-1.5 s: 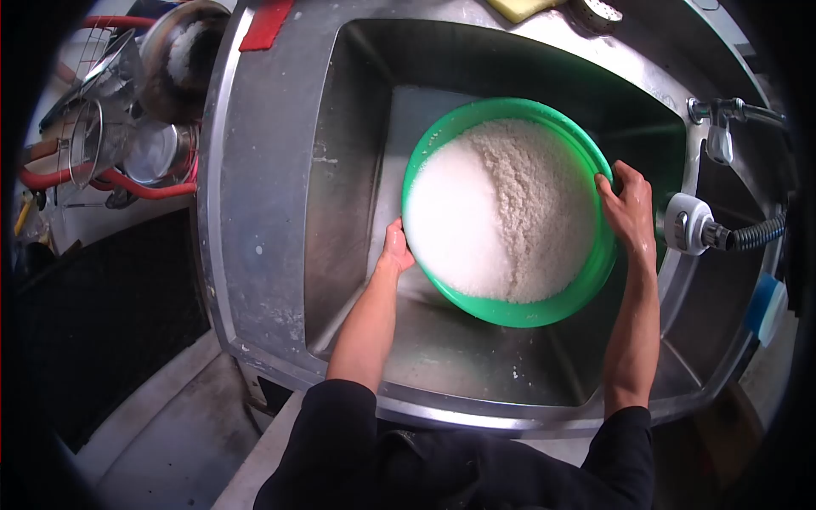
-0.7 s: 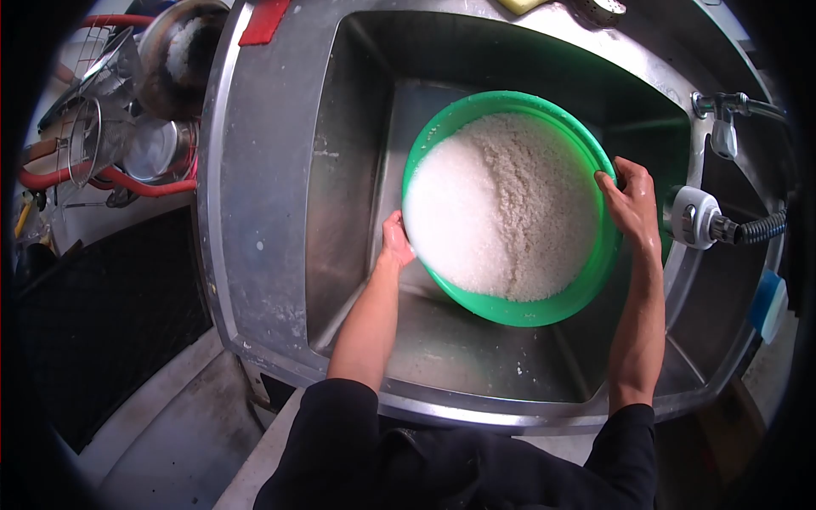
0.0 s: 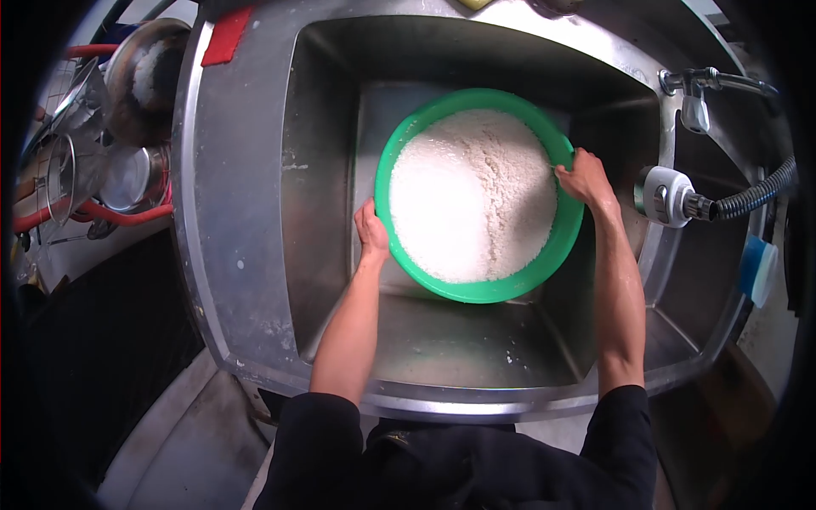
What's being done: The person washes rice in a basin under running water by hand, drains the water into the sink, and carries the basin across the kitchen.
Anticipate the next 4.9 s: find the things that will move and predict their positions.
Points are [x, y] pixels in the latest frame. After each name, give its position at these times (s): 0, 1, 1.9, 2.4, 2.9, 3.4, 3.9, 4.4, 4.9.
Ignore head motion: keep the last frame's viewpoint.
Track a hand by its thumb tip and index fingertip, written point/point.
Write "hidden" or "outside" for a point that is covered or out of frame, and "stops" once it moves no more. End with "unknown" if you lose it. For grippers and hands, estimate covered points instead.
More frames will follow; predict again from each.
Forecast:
left hand: [372, 199]/[390, 208] [360, 194]/[366, 205] [484, 226]/[486, 216] [480, 226]/[480, 222] [477, 220]/[480, 216] [475, 218]/[481, 214] [467, 210]/[476, 208] [377, 125]/[390, 116] [381, 183]/[380, 155]
right hand: [564, 168]/[577, 161] [469, 223]/[467, 206] [495, 226]/[485, 216] [492, 233]/[484, 215] [502, 221]/[503, 213] [506, 219]/[507, 211] [506, 223]/[509, 214] [494, 234]/[491, 226] [505, 203]/[508, 193]

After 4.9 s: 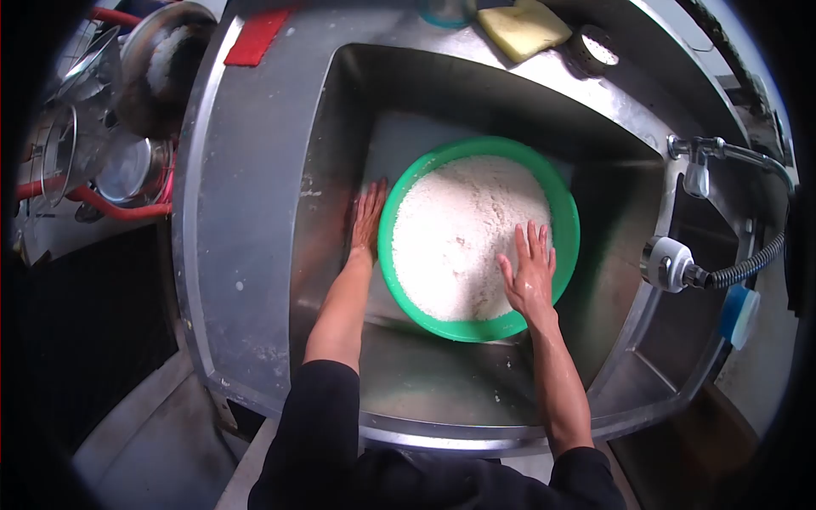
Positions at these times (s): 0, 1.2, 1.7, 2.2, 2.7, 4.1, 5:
green plastic basin of rice: [478, 238] [499, 238] [493, 233] [495, 224] [494, 225] [491, 240] [488, 249]
left hand: [386, 216]/[389, 188] [407, 202]/[410, 219] [405, 215]/[404, 227] [404, 225]/[407, 237] [407, 244]/[412, 255] [422, 179]/[417, 193] [401, 214]/[404, 220]
right hand: [512, 253]/[516, 244] [530, 191]/[540, 185] [504, 214]/[516, 196] [479, 198]/[491, 198] [459, 209]/[473, 198] [471, 274]/[475, 259] [460, 251]/[470, 241]

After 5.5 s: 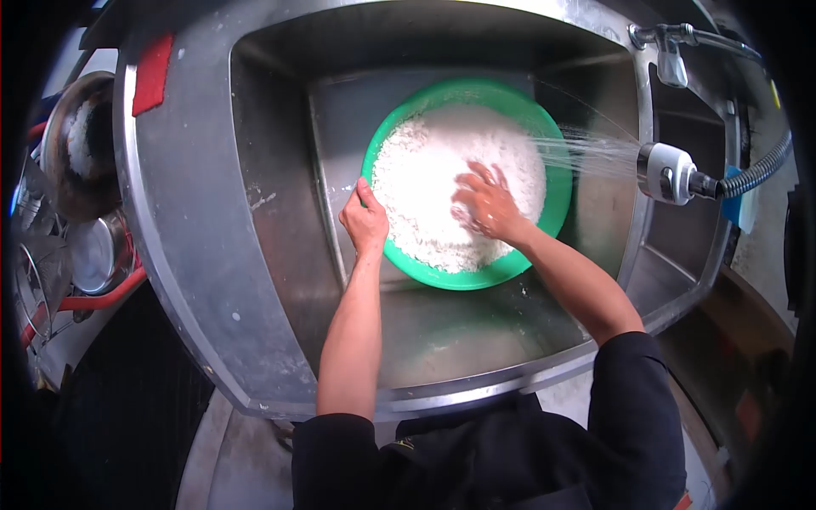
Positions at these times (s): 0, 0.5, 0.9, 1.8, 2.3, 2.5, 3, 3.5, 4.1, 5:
green plastic basin of rice: [465, 184] [464, 177] [464, 172] [466, 165] [467, 171] [463, 179] [465, 190] [460, 187] [459, 187] [465, 172]
left hand: [364, 180]/[369, 183] [365, 186]/[372, 191] [372, 188]/[376, 192] [371, 187]/[378, 194] [394, 114]/[386, 122] [408, 68]/[405, 68] [367, 152]/[367, 175] [364, 153]/[365, 176] [367, 157]/[368, 179] [366, 175]/[373, 182]
right hand: [459, 212]/[458, 196] [475, 209]/[473, 186] [468, 217]/[466, 192] [485, 198]/[493, 192] [450, 198]/[456, 189] [468, 195]/[473, 177] [483, 183]/[491, 162] [480, 158]/[495, 141] [446, 186]/[450, 179] [433, 199]/[439, 187]

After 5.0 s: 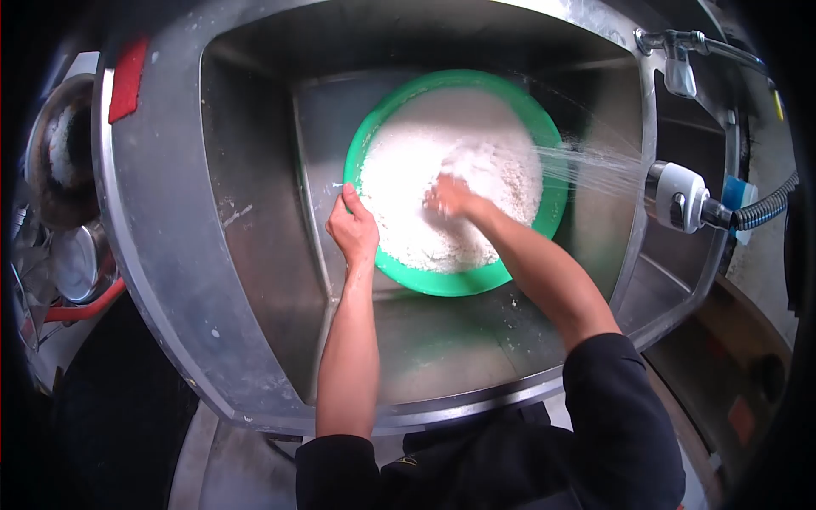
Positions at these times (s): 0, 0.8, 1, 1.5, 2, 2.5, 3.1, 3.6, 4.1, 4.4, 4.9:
green plastic basin of rice: [455, 182] [458, 175] [459, 177] [457, 187] [452, 199] [446, 200] [452, 197] [449, 189] [450, 181] stops
left hand: [349, 184]/[358, 191] [351, 187]/[360, 193] [353, 185]/[361, 197] [394, 78]/[387, 81] [352, 168]/[353, 186] [349, 167]/[355, 182] [348, 166]/[354, 181] [348, 166]/[354, 183] [332, 161]/[346, 186] stops
right hand: [422, 208]/[428, 196] [424, 213]/[429, 194] [456, 216]/[461, 203] [458, 229]/[451, 212] [455, 178]/[450, 170] [456, 195]/[447, 187] [419, 219]/[418, 209] [484, 161]/[503, 152] [475, 170]/[470, 159] [376, 165]/[388, 157] [455, 209]/[448, 189]

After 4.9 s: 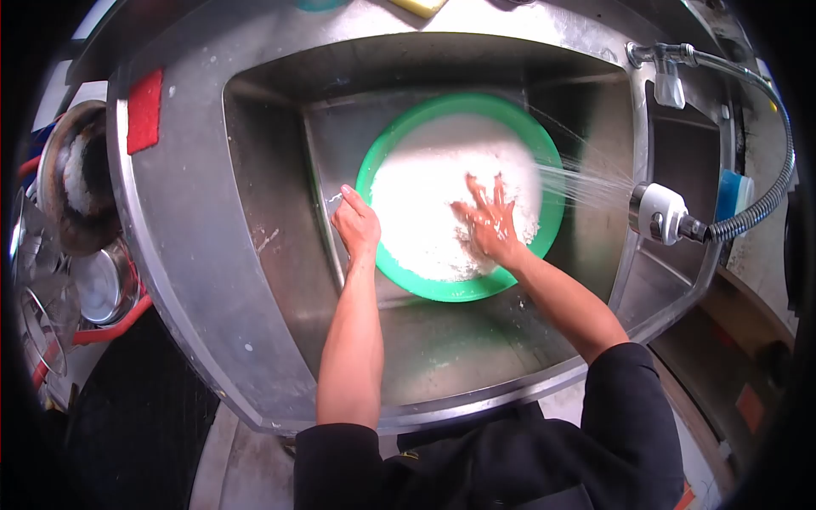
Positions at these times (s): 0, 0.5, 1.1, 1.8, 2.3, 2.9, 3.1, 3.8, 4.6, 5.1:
left hand: [348, 186]/[358, 209] [346, 196]/[360, 219] [364, 220]/[370, 231] [364, 215]/[368, 222] [365, 217]/[369, 224] [365, 214]/[370, 224] stops
right hand: [463, 222]/[456, 203] [434, 205]/[432, 185] [524, 151]/[511, 147] [460, 205]/[462, 189] [431, 196]/[436, 191] [459, 214]/[464, 212] [452, 148]/[460, 137] [450, 202]/[455, 191] [451, 206]/[455, 199] [522, 181]/[534, 164]

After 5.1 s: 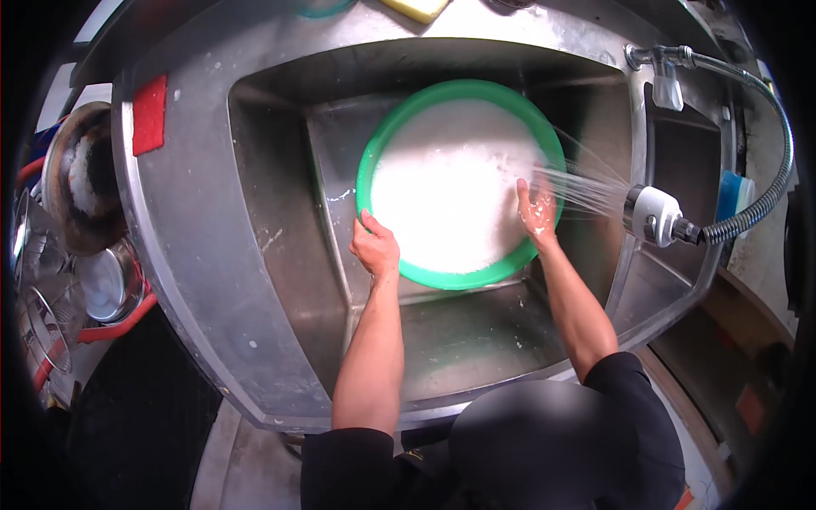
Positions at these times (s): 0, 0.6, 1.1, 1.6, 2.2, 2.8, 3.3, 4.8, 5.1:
left hand: [365, 211]/[371, 221] [366, 210]/[372, 219] [365, 211]/[371, 220] [365, 209]/[371, 218] [367, 211]/[373, 220] [403, 267]/[411, 267] [405, 268]/[409, 266] [366, 191]/[365, 204] [365, 191]/[364, 203]
right hand: [521, 182]/[534, 165] [464, 205]/[461, 185] [418, 179]/[419, 172] [433, 198]/[441, 188] [446, 198]/[455, 200] [506, 222]/[525, 221] [465, 183]/[479, 167] [449, 216]/[447, 201] [457, 199]/[456, 185]

